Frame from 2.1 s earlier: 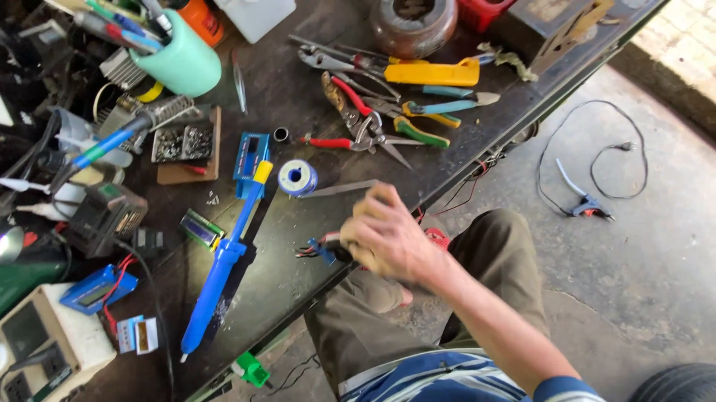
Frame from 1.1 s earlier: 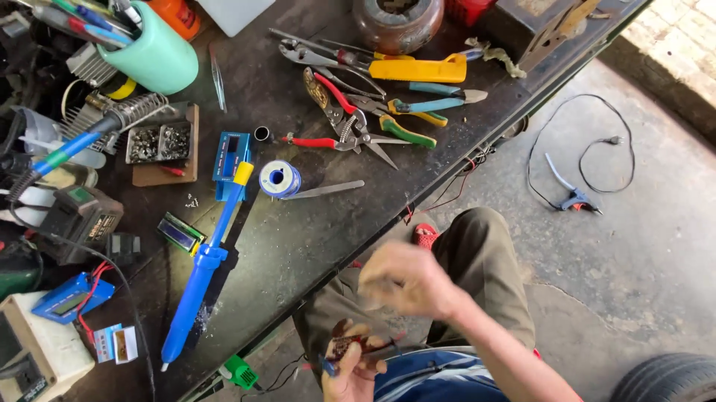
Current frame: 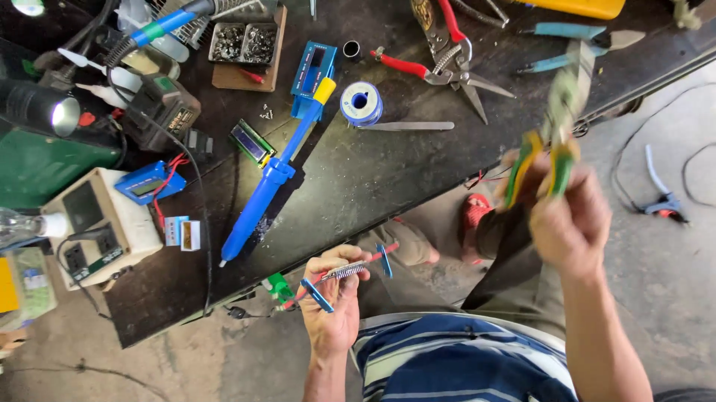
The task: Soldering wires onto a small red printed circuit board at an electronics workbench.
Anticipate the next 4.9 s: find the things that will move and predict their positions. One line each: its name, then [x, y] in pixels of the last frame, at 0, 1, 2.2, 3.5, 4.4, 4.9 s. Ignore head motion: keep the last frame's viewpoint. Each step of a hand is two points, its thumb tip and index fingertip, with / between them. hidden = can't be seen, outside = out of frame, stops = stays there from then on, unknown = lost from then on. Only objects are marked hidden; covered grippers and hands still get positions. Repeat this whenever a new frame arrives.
small circuit board with heatsink, red wires and blue end plates: [345, 271] [352, 263] [363, 271] [357, 268] [354, 268] [334, 256]
long-nose pliers with green and yellow handles: [550, 140] [403, 341] [388, 328] stops
left hand: [351, 275]/[345, 269] [363, 264]/[342, 263] [374, 280]/[360, 267] [371, 265]/[355, 265] [366, 267]/[355, 263] [333, 254]/[320, 255]
right hand: [528, 182]/[537, 178] [412, 354]/[410, 378] [407, 338]/[412, 367] [402, 339]/[401, 364] [403, 335]/[401, 362] [412, 339]/[402, 357]

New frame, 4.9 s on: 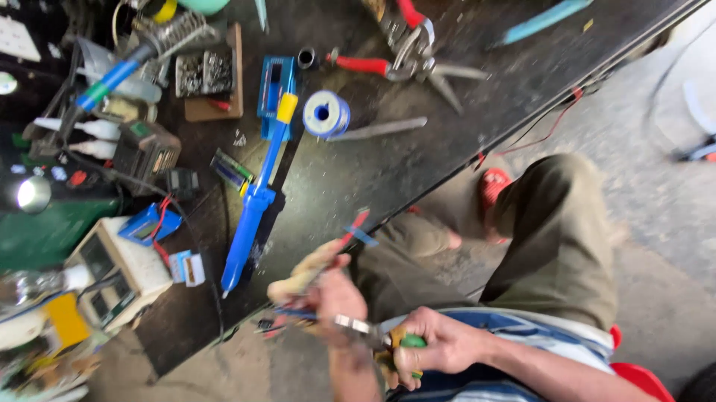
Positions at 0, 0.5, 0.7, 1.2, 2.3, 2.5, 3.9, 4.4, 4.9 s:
small circuit board with heatsink, red wires and blue end plates: [317, 279] [283, 268] [273, 252] [278, 248] [266, 238] [263, 238] [286, 250] stops
long-nose pliers with green and yellow handles: [386, 338] [475, 125] [469, 97] [459, 102] stops
slim pointed metal tweezers: [262, 13] [262, 13] [262, 13] [262, 13] [297, 26] hidden [308, 257] stops
long flat steel tweezers: [378, 130] [384, 115] stops
left hand: [314, 278]/[304, 279] [292, 272]/[278, 263] [255, 290]/[278, 245] [255, 268]/[282, 234] [250, 251]/[269, 229] [252, 252]/[266, 230] [279, 265]/[279, 265] stops
right hand: [401, 359]/[400, 373] [456, 145]/[487, 128] [430, 122]/[457, 77] [256, 1]/outside [327, 10]/outside outside [316, 252]/[319, 250] stops

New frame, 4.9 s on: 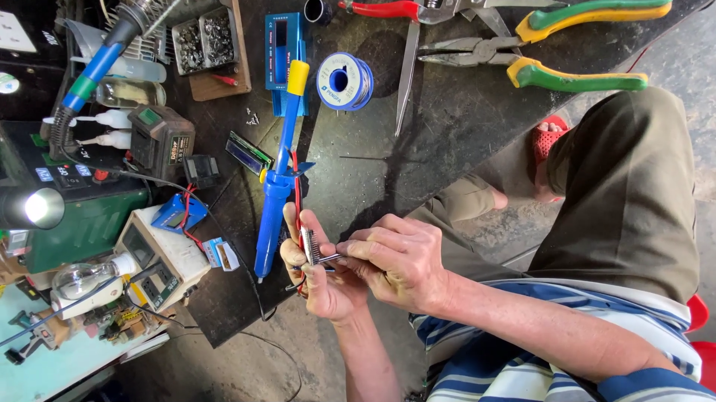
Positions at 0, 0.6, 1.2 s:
right hand: [342, 253]/[342, 252] [346, 251]/[348, 264] [344, 258]/[353, 264]

